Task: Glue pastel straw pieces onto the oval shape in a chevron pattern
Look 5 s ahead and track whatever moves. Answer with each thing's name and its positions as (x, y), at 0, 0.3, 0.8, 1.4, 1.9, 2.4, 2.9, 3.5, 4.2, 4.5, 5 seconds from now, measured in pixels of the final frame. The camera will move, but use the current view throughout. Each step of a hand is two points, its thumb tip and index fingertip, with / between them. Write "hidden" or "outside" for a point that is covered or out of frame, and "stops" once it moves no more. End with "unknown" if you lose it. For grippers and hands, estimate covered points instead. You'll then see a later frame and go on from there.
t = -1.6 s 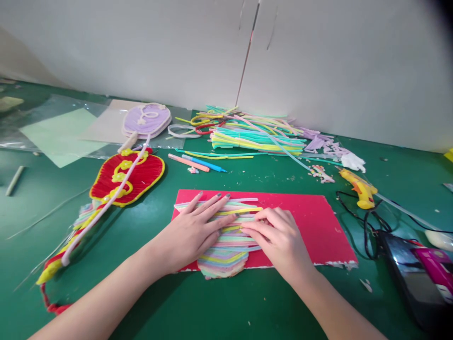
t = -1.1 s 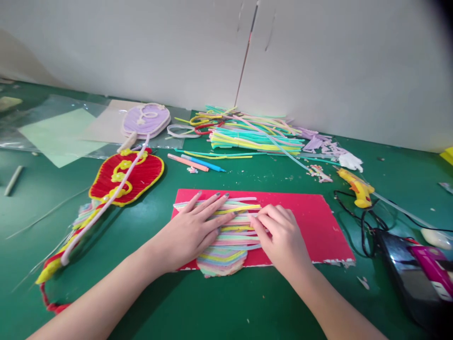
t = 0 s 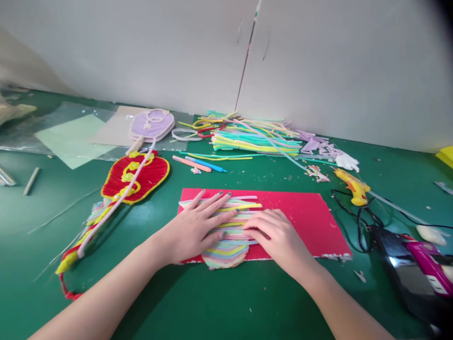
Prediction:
left hand: (222, 233)/(239, 213) (200, 192)/(211, 180) (192, 185)/(199, 185) (169, 172)/(177, 173) (186, 194)/(180, 200) (190, 199)/(183, 203) (190, 203)/(185, 205) (198, 194)/(197, 197) (199, 192)/(201, 193) (203, 197)/(205, 200) (222, 228)/(226, 198)
right hand: (247, 228)/(247, 233) (274, 229)/(269, 228) (266, 250)/(262, 253) (272, 247)/(269, 249) (274, 241)/(275, 237) (271, 238)/(272, 234) (270, 240)/(269, 239) (270, 240)/(269, 239) (271, 238)/(269, 238) (272, 238)/(269, 237) (274, 233)/(265, 225)

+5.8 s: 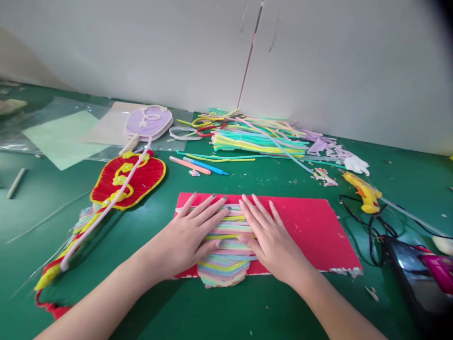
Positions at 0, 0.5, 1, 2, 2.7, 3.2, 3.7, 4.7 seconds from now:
sheet of joined pastel pipe cleaner strips: (232, 229) (228, 228) (229, 228) (224, 227) (226, 227) (226, 226) (220, 226) (253, 195)
left hand: (220, 240)/(232, 210) (218, 225)/(221, 219) (218, 225)/(226, 220) (182, 190)/(183, 195) (204, 211)/(203, 211) (203, 209)/(201, 210) (193, 188)/(197, 198) (209, 218)/(205, 212)
right hand: (242, 236)/(239, 203) (241, 236)/(240, 202) (253, 222)/(241, 202) (263, 214)/(258, 207) (259, 214)/(258, 205) (245, 238)/(247, 211) (231, 256)/(233, 208) (279, 217)/(273, 187)

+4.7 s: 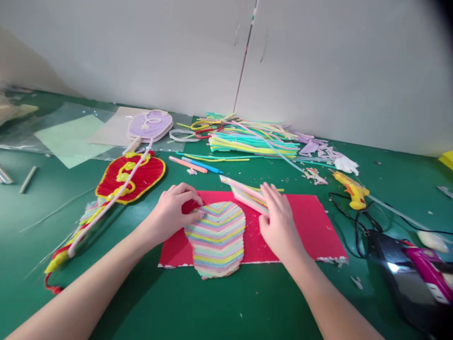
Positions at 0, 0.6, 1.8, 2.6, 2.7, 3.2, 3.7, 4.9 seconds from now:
oval with pastel chevron stripes: (217, 238) (224, 247) (220, 236) (221, 265) stops
left hand: (204, 212)/(201, 207) (212, 212)/(210, 208) (204, 222)/(194, 192) (197, 246)/(188, 218) (196, 249)/(188, 220) (194, 253)/(189, 224) (224, 281)/(281, 223) (212, 239)/(214, 236)
right hand: (270, 211)/(263, 183) (242, 228)/(237, 216) (282, 204)/(283, 188) unknown

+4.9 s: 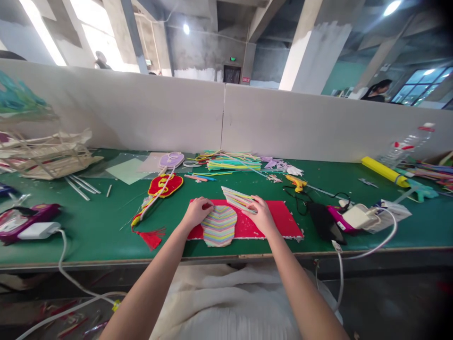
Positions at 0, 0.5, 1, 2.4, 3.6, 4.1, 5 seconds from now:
sheet of joined pastel pipe cleaner strips: (239, 199) (241, 201) (241, 201) (243, 200) (245, 198) (248, 196) (242, 198)
left hand: (212, 207)/(214, 208) (213, 207)/(214, 207) (214, 206)/(215, 207) (215, 203)/(213, 205) (215, 204)/(215, 204) (219, 197)/(220, 198) (240, 186)/(240, 189)
right hand: (245, 209)/(248, 210) (257, 201)/(255, 202) (256, 198)/(258, 197) (258, 193)/(256, 196) (258, 191)/(260, 194) (262, 189)/(265, 193) (253, 189)/(246, 198)

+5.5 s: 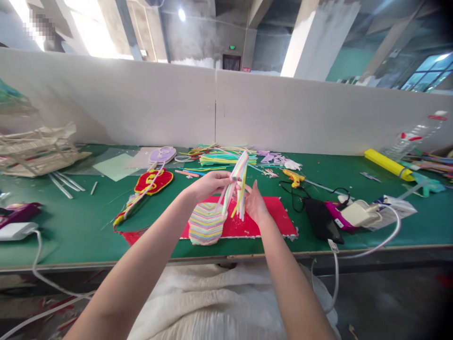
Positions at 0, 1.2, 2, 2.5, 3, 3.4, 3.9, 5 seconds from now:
short pale pink pipe cleaner: hidden hidden hidden (227, 154) (205, 172) (228, 196) (214, 206) (216, 205)
left hand: (236, 180)/(238, 182) (238, 199)/(238, 193) (197, 182)/(201, 184) (195, 178)/(200, 182) (196, 162)/(210, 158) (198, 194)/(199, 194) (204, 209)/(206, 209) (208, 204)/(208, 204)
right hand: (255, 181)/(240, 184) (238, 190)/(238, 186) (227, 162)/(225, 162) (226, 156)/(228, 158) (206, 169)/(207, 171) (226, 190)/(230, 192) (220, 206)/(221, 208) (230, 194)/(230, 196)

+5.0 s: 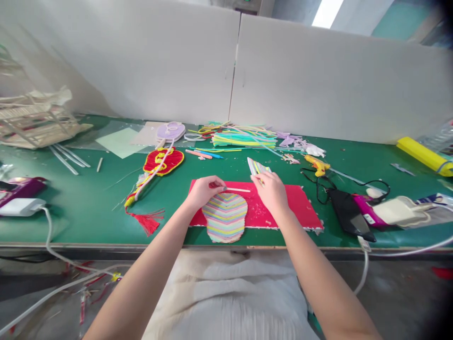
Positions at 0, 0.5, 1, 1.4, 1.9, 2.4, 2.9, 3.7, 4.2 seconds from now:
right hand: (251, 179)/(249, 182) (230, 190)/(230, 191) (230, 193)/(229, 191) (231, 194)/(229, 193) (235, 186)/(234, 187) (239, 181)/(238, 181) (235, 190)/(233, 188) stops

